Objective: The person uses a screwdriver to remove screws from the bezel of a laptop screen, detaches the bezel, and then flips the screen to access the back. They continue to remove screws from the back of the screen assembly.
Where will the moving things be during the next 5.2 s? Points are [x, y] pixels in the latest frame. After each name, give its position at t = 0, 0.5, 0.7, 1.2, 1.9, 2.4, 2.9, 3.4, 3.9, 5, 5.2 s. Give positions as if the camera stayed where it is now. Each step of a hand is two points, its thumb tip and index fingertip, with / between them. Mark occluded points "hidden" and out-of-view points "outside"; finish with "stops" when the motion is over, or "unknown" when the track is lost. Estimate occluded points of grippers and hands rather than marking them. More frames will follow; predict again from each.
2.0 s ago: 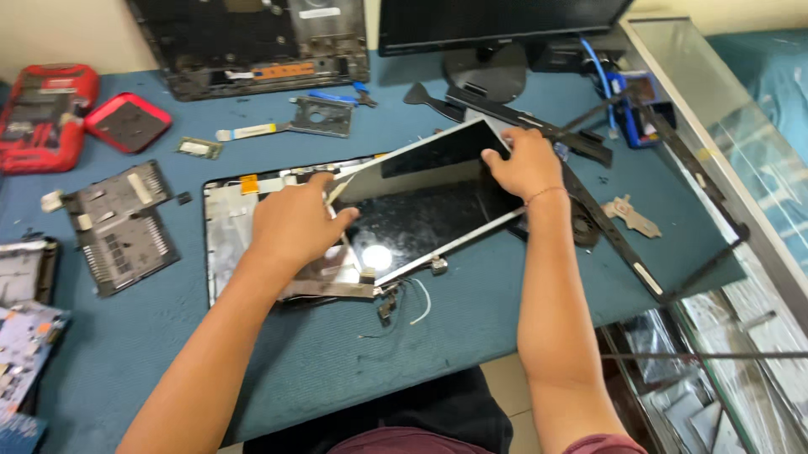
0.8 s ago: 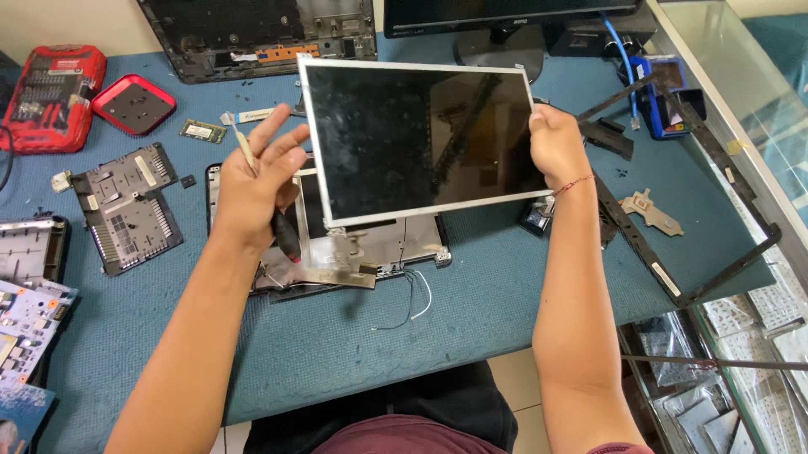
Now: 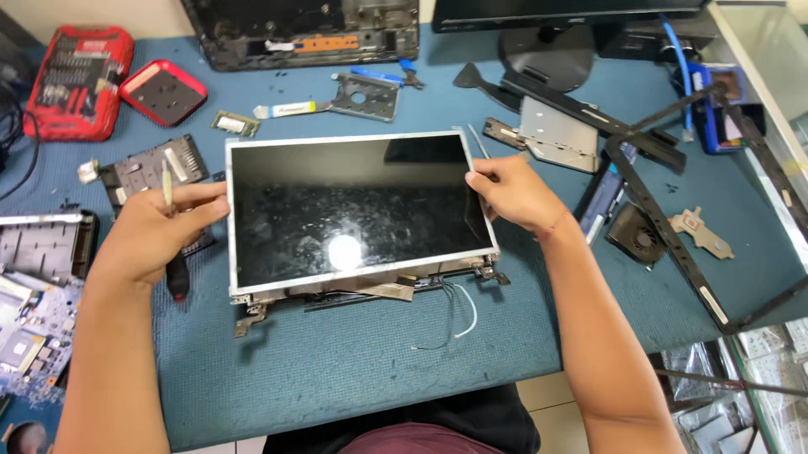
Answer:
red and black screwdriver: [172, 227] [187, 226] [199, 219] [204, 215] [195, 227] [193, 215] [191, 207] [204, 208] [213, 205] [218, 207] [227, 211]
left hand: [225, 207]/[229, 190] [239, 217]/[240, 203] [244, 224]/[244, 208] [248, 224]/[243, 213] [253, 223]/[250, 204] [245, 216]/[239, 201] [236, 217]/[235, 199] [252, 231]/[239, 196] [250, 228]/[239, 187] [251, 229]/[242, 189] [253, 229]/[249, 194]
right hand: [470, 177]/[492, 191] [472, 189]/[465, 160] [473, 189]/[468, 159] [472, 189]/[467, 159] [466, 190]/[464, 160] [472, 171]/[465, 159] [463, 166]/[452, 155] [464, 176]/[463, 154] [464, 180]/[463, 155] [451, 186]/[449, 153] [453, 188]/[451, 155]

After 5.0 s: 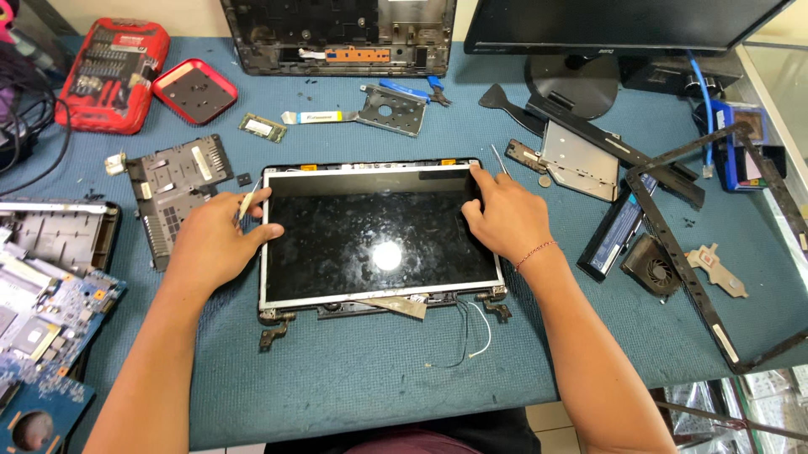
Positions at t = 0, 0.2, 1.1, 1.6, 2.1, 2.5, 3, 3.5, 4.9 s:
laptop LCD panel: [376, 233] [377, 231] [376, 235] [369, 217] [376, 214] [375, 211] [373, 213] [371, 206] [378, 198]
red and black screwdriver: [244, 209] [254, 214] [352, 304] [334, 282] [273, 227] [269, 223] [266, 226] [266, 231] [293, 262]
foil-lined laptop lid with hinges: [381, 303] [381, 303] [384, 303] [370, 287] [373, 281] [375, 279] [378, 280] [379, 269] [391, 266]
left hand: [274, 233]/[268, 192] [277, 234]/[275, 199] [351, 303]/[358, 291] [327, 282]/[342, 270] [321, 273]/[274, 202] [316, 266]/[279, 205] [305, 282]/[279, 212] [295, 277]/[278, 208] [315, 266]/[306, 242]
right hand: [473, 205]/[473, 171] [476, 207]/[476, 174] [455, 223]/[461, 185] [426, 242]/[431, 191] [462, 226]/[490, 214] [459, 203]/[487, 171] [426, 290]/[413, 212] [443, 257]/[436, 209] [489, 194]/[490, 190]

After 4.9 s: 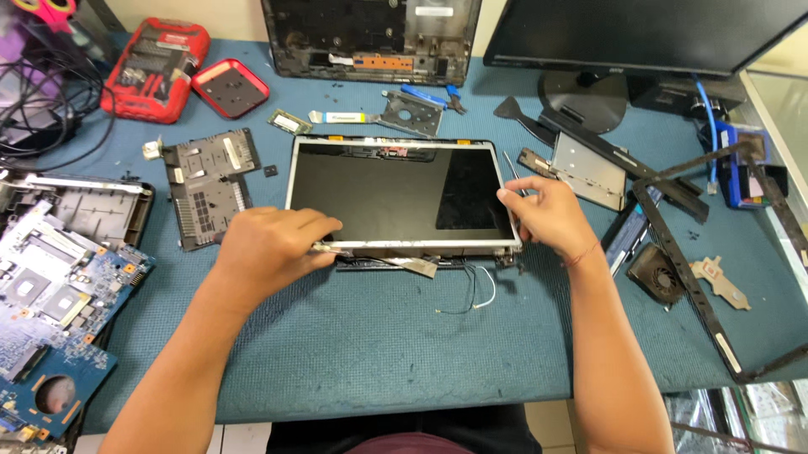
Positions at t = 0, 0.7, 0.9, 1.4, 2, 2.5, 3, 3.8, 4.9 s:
laptop LCD panel: [399, 193] [404, 196] [402, 191] [413, 173] [414, 244] [415, 273] [407, 370] [400, 374] [397, 377]
red and black screwdriver: [317, 247] [262, 195] [251, 192] [223, 208] [182, 292] [188, 331] [214, 443] [255, 391] [435, 251]
left hand: [337, 252]/[330, 228] [291, 204]/[272, 192] [292, 196]/[281, 186] [275, 187]/[268, 169] [262, 264]/[252, 255] [273, 302]/[252, 289] [271, 414]/[269, 353] [276, 397]/[272, 357] [424, 252]/[425, 261]
right hand: [503, 196]/[504, 194] [508, 194]/[506, 196] [512, 190]/[508, 192] [528, 197]/[527, 191] [544, 271]/[548, 262] [544, 292]/[563, 292] [532, 371]/[530, 346] [532, 370]/[508, 358] [425, 289]/[423, 253]

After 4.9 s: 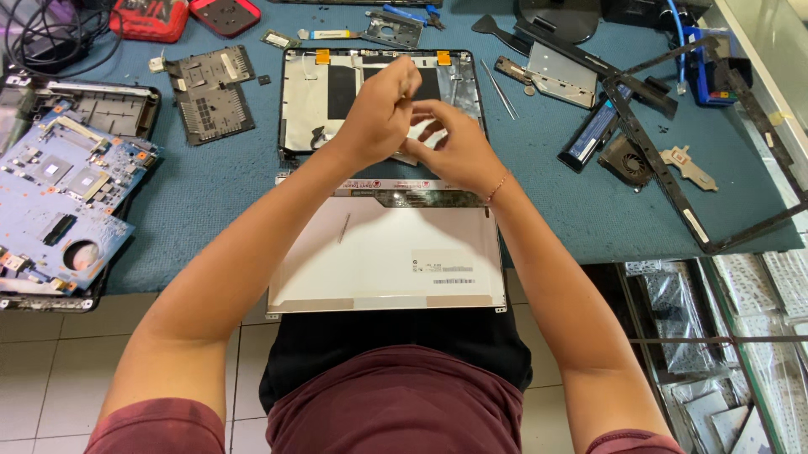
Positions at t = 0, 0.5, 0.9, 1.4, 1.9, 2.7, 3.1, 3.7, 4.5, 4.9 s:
laptop LCD panel: [388, 246] [388, 246] [388, 246] [388, 246] [387, 243] [393, 212] [395, 209] [390, 210] [385, 184] [386, 182]
red and black screwdriver: [409, 95] [441, 75] [453, 129] [436, 160] [431, 169] [427, 129] [424, 123] [413, 112] [424, 112] [457, 86]
flat grey display cable: [404, 158] [407, 153] [399, 151] [405, 166] [390, 148] [337, 107] [364, 134] [393, 89] [368, 77] [393, 110]
left hand: [401, 102]/[400, 99] [409, 142]/[416, 107] [397, 158]/[394, 153] [401, 168]/[401, 163] [392, 153]/[394, 144] [353, 114]/[357, 106] [365, 149]/[372, 135] [375, 115]/[375, 103] [349, 77]/[372, 68] [385, 103]/[396, 89]
right hand: [405, 142]/[402, 112] [431, 85]/[431, 87] [441, 132]/[438, 141] [425, 173]/[424, 173] [423, 194]/[434, 175] [425, 156]/[434, 146] [423, 147]/[430, 138] [415, 133]/[416, 128] [411, 130]/[430, 127] [445, 95]/[444, 100]

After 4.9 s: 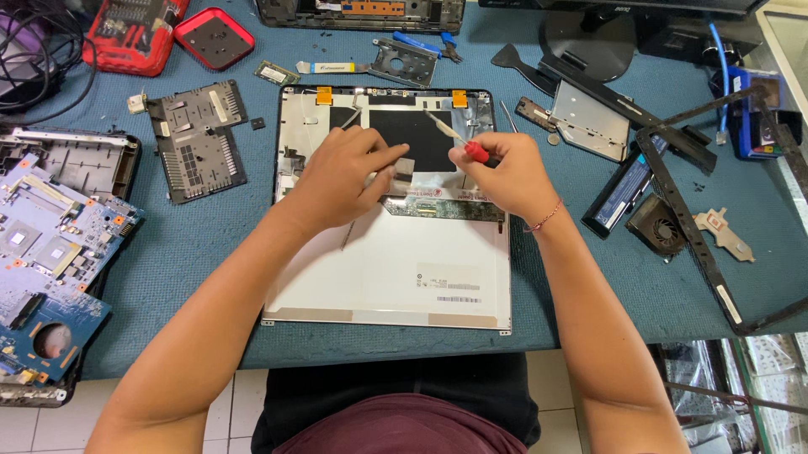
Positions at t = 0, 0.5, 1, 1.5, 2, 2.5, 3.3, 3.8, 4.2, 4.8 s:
red and black screwdriver: [475, 150] [453, 182] [448, 181] [446, 181] [443, 180] stops
flat grey display cable: [400, 174] [424, 192] [416, 197] stops
left hand: [392, 170]/[405, 153] [420, 198]/[419, 190] [428, 207]/[421, 186] [423, 201]/[412, 192] [424, 201]/[409, 196] [424, 200]/[411, 194] [422, 199]/[412, 192] stops
right hand: [460, 159]/[459, 164] [445, 193]/[441, 183] [440, 191]/[438, 185] [436, 206]/[439, 192] [436, 198]/[438, 193] [440, 197]/[439, 197] [437, 204]/[447, 205] stops

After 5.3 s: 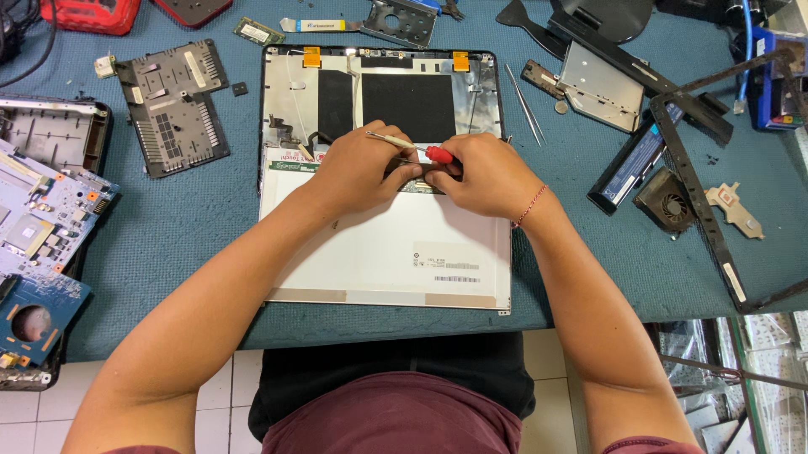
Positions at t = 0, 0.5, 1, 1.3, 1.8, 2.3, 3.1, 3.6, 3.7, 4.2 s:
right hand: [436, 177]/[449, 179] [436, 177]/[447, 177] [436, 178]/[448, 177] [435, 177]/[447, 178] [433, 179]/[446, 179] [437, 180]/[443, 182] [438, 180]/[440, 185] [439, 175]/[446, 184] [434, 178]/[445, 186] [428, 184]/[436, 169]

